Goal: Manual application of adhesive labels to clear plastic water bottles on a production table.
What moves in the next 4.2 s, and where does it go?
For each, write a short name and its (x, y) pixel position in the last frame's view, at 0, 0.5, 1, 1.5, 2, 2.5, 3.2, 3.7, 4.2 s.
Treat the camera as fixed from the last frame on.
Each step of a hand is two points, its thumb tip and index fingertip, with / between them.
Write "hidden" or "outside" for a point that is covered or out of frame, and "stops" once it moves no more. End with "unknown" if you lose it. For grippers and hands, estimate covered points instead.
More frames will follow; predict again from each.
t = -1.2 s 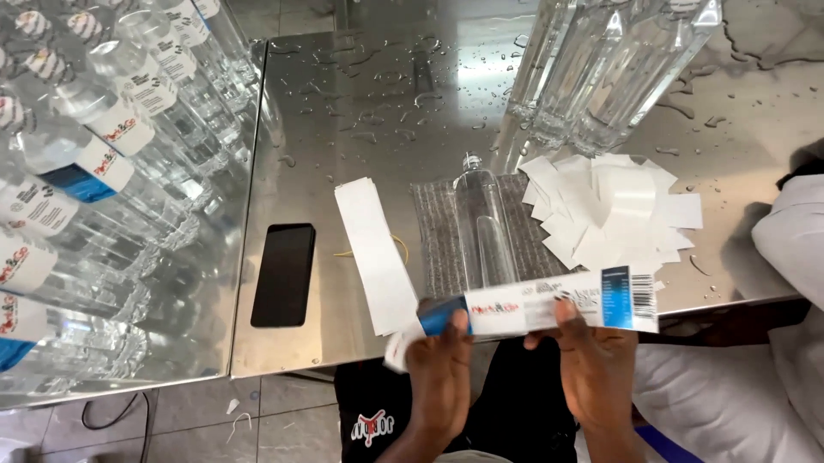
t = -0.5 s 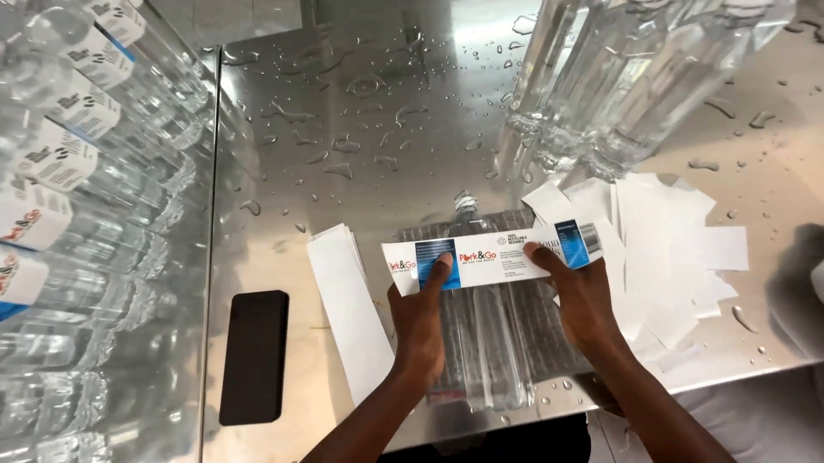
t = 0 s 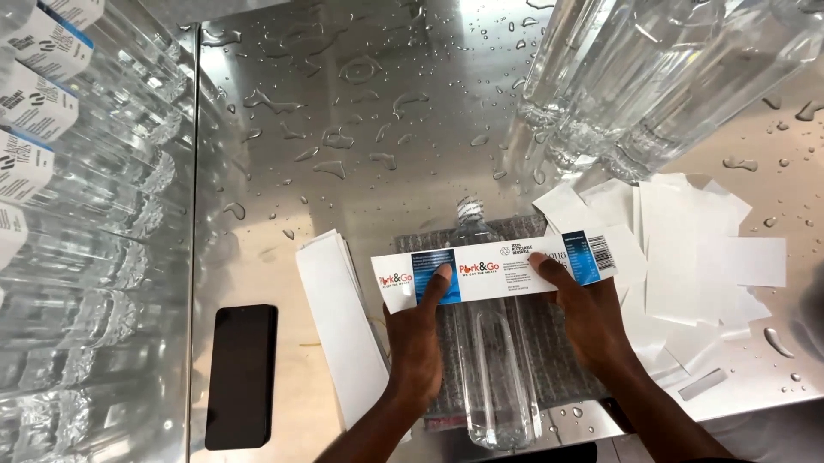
clear plastic water bottle: (489, 327) (489, 327) (491, 330) (526, 399) (507, 423) (506, 399) (510, 397) (527, 390) outside
white and blue printed adhesive label: (493, 269) (495, 267) (491, 271) (536, 398) outside (508, 444) (495, 444) (502, 436) outside
left hand: (446, 271)/(422, 255) (447, 269)/(417, 260) (458, 281)/(437, 270) (492, 420)/(455, 332) outside/(466, 461) (513, 445)/(457, 358) outside/(455, 370) outside outside
right hand: (536, 257)/(547, 232) (535, 258)/(545, 238) (517, 285)/(522, 274) (590, 374)/(612, 308) (572, 419)/(581, 359) outside/(578, 404) outside/(493, 335) (476, 414)/(482, 365) outside

